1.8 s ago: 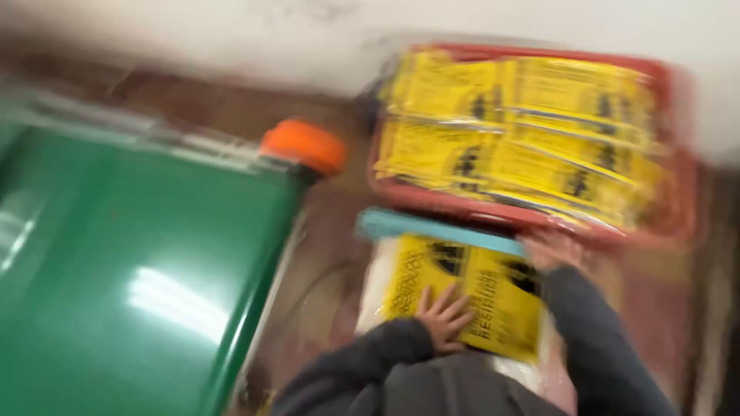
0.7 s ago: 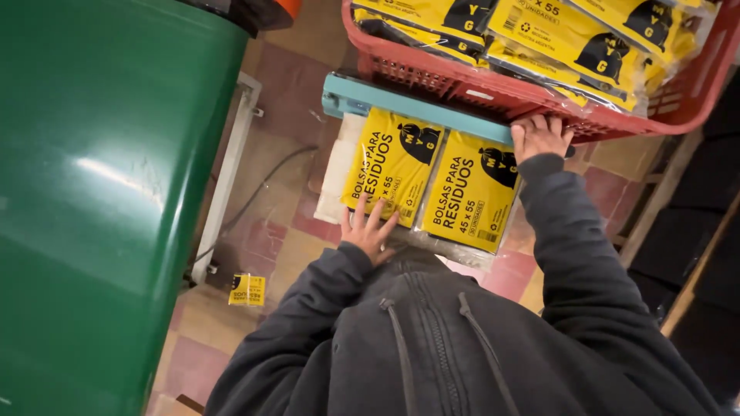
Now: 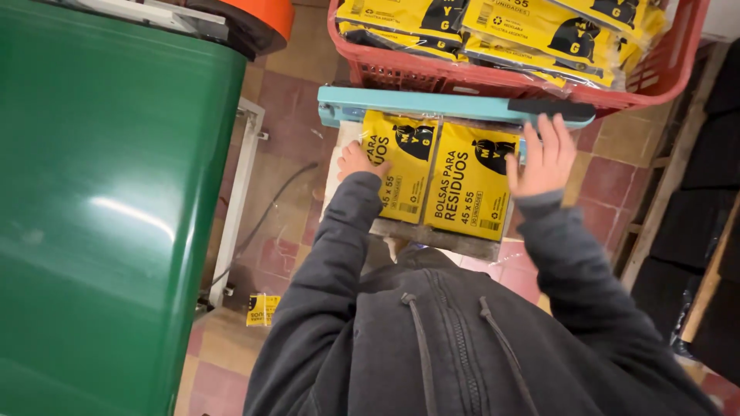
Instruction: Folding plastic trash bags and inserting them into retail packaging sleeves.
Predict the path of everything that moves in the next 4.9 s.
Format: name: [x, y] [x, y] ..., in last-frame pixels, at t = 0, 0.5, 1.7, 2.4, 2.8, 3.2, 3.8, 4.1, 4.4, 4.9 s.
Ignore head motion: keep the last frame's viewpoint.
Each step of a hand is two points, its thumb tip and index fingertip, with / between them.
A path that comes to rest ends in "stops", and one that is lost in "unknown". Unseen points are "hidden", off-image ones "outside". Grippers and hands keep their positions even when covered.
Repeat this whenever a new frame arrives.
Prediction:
yellow pack of trash bags: [398, 165] [404, 166] [529, 18] hidden hidden hidden hidden hidden hidden hidden
yellow pack of trash bags: [472, 180] [478, 182] [638, 35] hidden hidden hidden hidden hidden hidden hidden
light blue heat sealer arm: [457, 106] [461, 121] stops
left hand: [390, 167]/[356, 142] [394, 158]/[374, 151] [501, 74]/[496, 35] [288, 221]/[266, 203] [69, 332]/[18, 338] [56, 350]/[12, 353] outside [8, 358]/[13, 362] outside/[12, 371] [35, 368]/[47, 366]
right hand: [505, 157]/[525, 127] [495, 177]/[499, 166] [630, 97]/[641, 68] [478, 89]/[465, 76] [128, 254]/[136, 249] [52, 282]/[96, 266] [39, 221]/[80, 221] outside outside [10, 326]/outside

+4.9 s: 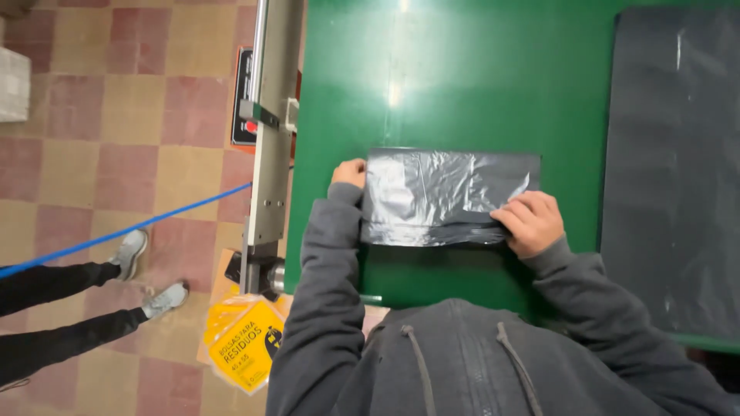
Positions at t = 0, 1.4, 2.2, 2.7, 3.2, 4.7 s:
stack of black trash bags: [451, 196] [483, 229] [390, 208] stops
stack of black trash bags: [676, 168] [676, 168] [602, 139] [596, 135] [606, 149] [600, 187]
left hand: [371, 165]/[368, 167] [431, 207]/[428, 210] [560, 308]/[574, 259] [568, 290]/[572, 252] [574, 259]/[572, 246] [599, 167]/[604, 138]
right hand: [509, 218]/[496, 209] [499, 250]/[492, 242] [669, 265]/[713, 267] [663, 259]/[714, 251] outside/[732, 259] [650, 219]/[672, 201]

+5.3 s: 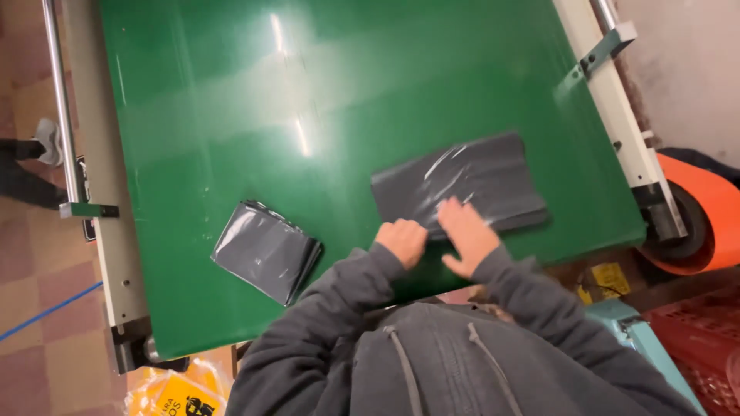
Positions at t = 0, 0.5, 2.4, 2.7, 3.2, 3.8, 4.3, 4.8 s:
stack of black trash bags: [459, 185] [478, 209] [466, 169] [457, 235] [461, 269] [410, 300] [405, 297] [434, 252]
yellow printed packaging sleeve: hidden hidden outside [306, 237] [361, 198] [369, 224] [370, 225] [402, 216]
left hand: [425, 255]/[417, 247] [437, 190]/[430, 191] [201, 392]/[200, 384] [354, 255]/[352, 251] [397, 230]/[390, 228] [403, 271]/[399, 263] [353, 279]/[347, 274] [391, 263]/[387, 262]
right hand: [451, 254]/[447, 216] [504, 239]/[499, 231] [464, 184]/[463, 173] [475, 228]/[473, 214] [482, 271]/[478, 256] [413, 273]/[421, 253] [420, 248]/[422, 250] [470, 201]/[458, 212]

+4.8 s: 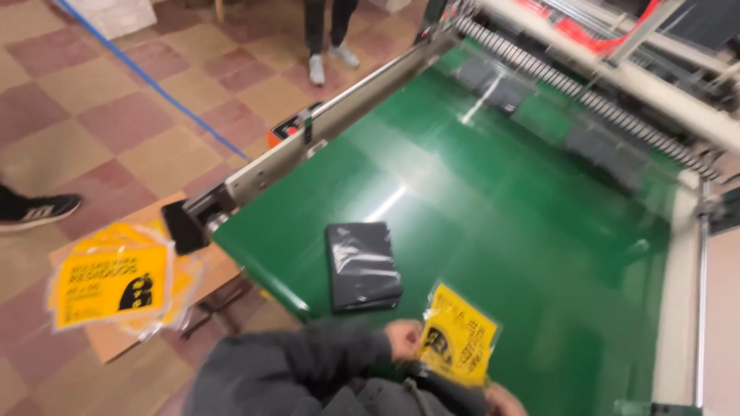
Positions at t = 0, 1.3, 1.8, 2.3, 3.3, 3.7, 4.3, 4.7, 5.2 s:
stack of black trash bags: [363, 266] [376, 305] [377, 314] [374, 317] [381, 351] [334, 345] [338, 347] [343, 339] [349, 360]
yellow printed packaging sleeve: [459, 335] [462, 361] stops
yellow printed packaging sleeve: [112, 283] [94, 310] [104, 322] [109, 282] [335, 256] [344, 250] [354, 266] [369, 270] [369, 312]
left hand: [420, 350]/[417, 346] [162, 303]/[152, 301] [145, 314]/[132, 306] [143, 280]/[146, 280] [356, 295]/[354, 290] [369, 295]/[368, 289] [346, 311]/[347, 303] [322, 288]/[320, 278] [309, 337]/[310, 330]
right hand: [507, 390]/[490, 385] [392, 309]/[408, 303] [389, 319]/[400, 319] [390, 320]/[395, 314] [395, 367]/[401, 355] [346, 340]/[364, 328] [365, 320]/[373, 316] [383, 320]/[380, 325] [384, 374]/[386, 372]

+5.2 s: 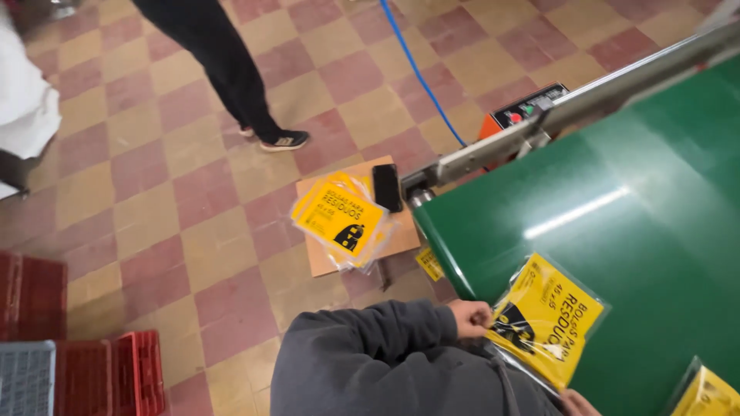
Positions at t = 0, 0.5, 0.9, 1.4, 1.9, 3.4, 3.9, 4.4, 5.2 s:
stack of black trash bags: [523, 365] [609, 353] hidden hidden hidden hidden hidden hidden hidden
yellow printed packaging sleeve: [708, 395] [708, 395] [708, 395] hidden hidden hidden hidden hidden outside
yellow printed packaging sleeve: [546, 318] [598, 334] [723, 367] [657, 362] [650, 367] outside outside outside outside
left hand: [486, 330]/[488, 323] [539, 318]/[535, 313] [635, 337]/[633, 327] [681, 404]/[699, 367] [663, 412]/[687, 367] [539, 388]/[552, 371] outside outside outside

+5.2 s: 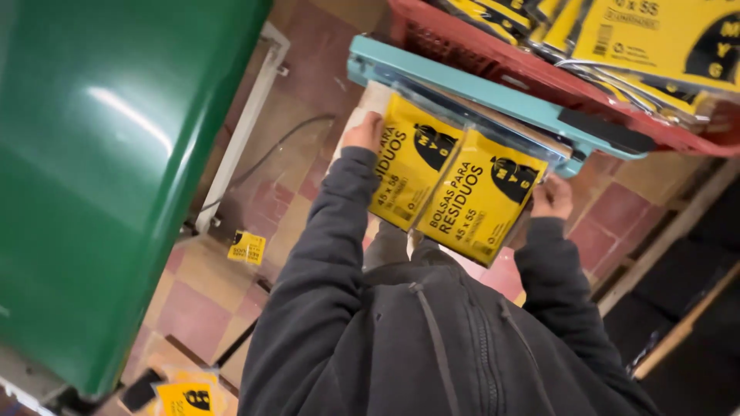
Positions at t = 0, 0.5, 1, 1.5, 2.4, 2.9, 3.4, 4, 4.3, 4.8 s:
light blue heat sealer arm: [499, 96] [499, 96] [499, 96] [499, 96] [509, 117] [505, 111] [503, 102] [504, 100] [504, 100] [505, 121]
yellow printed packaging sleeve: [410, 159] [430, 156] [425, 156] [445, 147] [445, 147] [445, 147] [445, 147] [445, 147] [445, 147] [443, 160]
yellow printed packaging sleeve: [483, 196] [501, 197] [505, 194] [536, 202] [525, 204] [518, 198] [518, 191] [518, 186] [519, 186] [514, 201]
left hand: [384, 120]/[380, 117] [397, 105]/[390, 106] [395, 108]/[386, 108] [506, 189]/[504, 155] [530, 240]/[549, 201] [481, 273]/[506, 241] [468, 277]/[497, 246] [468, 273]/[495, 244] [466, 275]/[492, 245] [439, 160]/[404, 120]
right hand: [540, 184]/[550, 173] [558, 185]/[575, 178] [564, 183]/[581, 174] [618, 191]/[624, 184] [563, 153]/[562, 128] [560, 147]/[560, 120] [562, 140]/[561, 112] [561, 133]/[560, 106] [559, 134]/[557, 107] [552, 155]/[552, 129]

